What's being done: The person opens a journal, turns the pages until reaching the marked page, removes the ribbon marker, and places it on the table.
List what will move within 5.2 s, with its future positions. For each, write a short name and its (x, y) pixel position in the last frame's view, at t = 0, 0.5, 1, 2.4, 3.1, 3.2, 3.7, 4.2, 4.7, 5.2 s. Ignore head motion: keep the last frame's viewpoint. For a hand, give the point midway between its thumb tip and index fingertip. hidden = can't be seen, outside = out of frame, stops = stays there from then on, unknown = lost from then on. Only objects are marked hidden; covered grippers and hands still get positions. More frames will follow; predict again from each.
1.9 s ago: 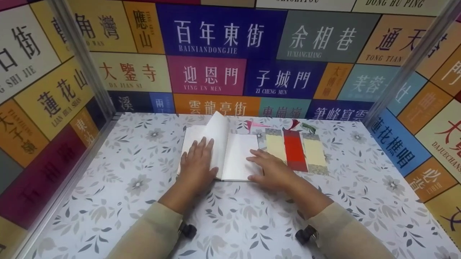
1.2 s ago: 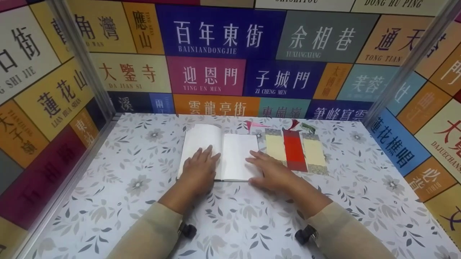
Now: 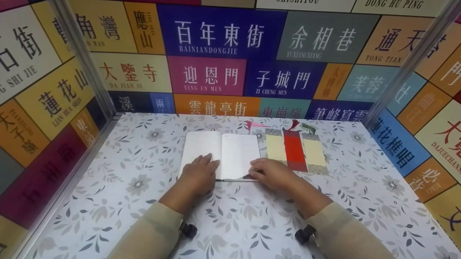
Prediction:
left hand: (221, 163) (227, 166) (226, 166) (219, 158) (216, 146) (217, 147) (222, 160) (225, 165) stops
right hand: (254, 172) (254, 162) (249, 153) (241, 141) (250, 150) (250, 151) (248, 158) (249, 162) (255, 160) (263, 154)

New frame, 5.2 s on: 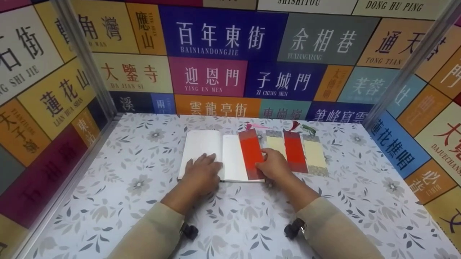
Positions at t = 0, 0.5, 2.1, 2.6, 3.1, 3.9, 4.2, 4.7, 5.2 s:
red bookmark with pink ribbon: (251, 155) (254, 153) hidden hidden (334, 156) stops

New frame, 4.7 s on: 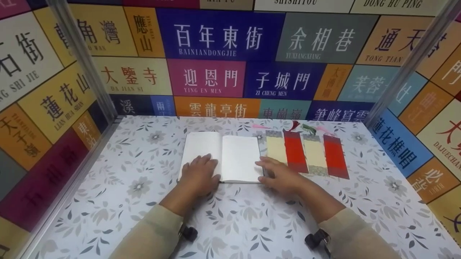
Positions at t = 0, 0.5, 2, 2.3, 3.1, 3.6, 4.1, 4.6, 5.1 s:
black-covered journal: (221, 158) (221, 157) (227, 154) (231, 154) (235, 154) (233, 153) (235, 151) (239, 152) hidden
left hand: (223, 164) (217, 161) (211, 147) (218, 145) (228, 147) (229, 146) (234, 150) (237, 167) unknown
right hand: (261, 168) (259, 174) (259, 173) (259, 174) (249, 158) (233, 149) (236, 150) (253, 155) unknown

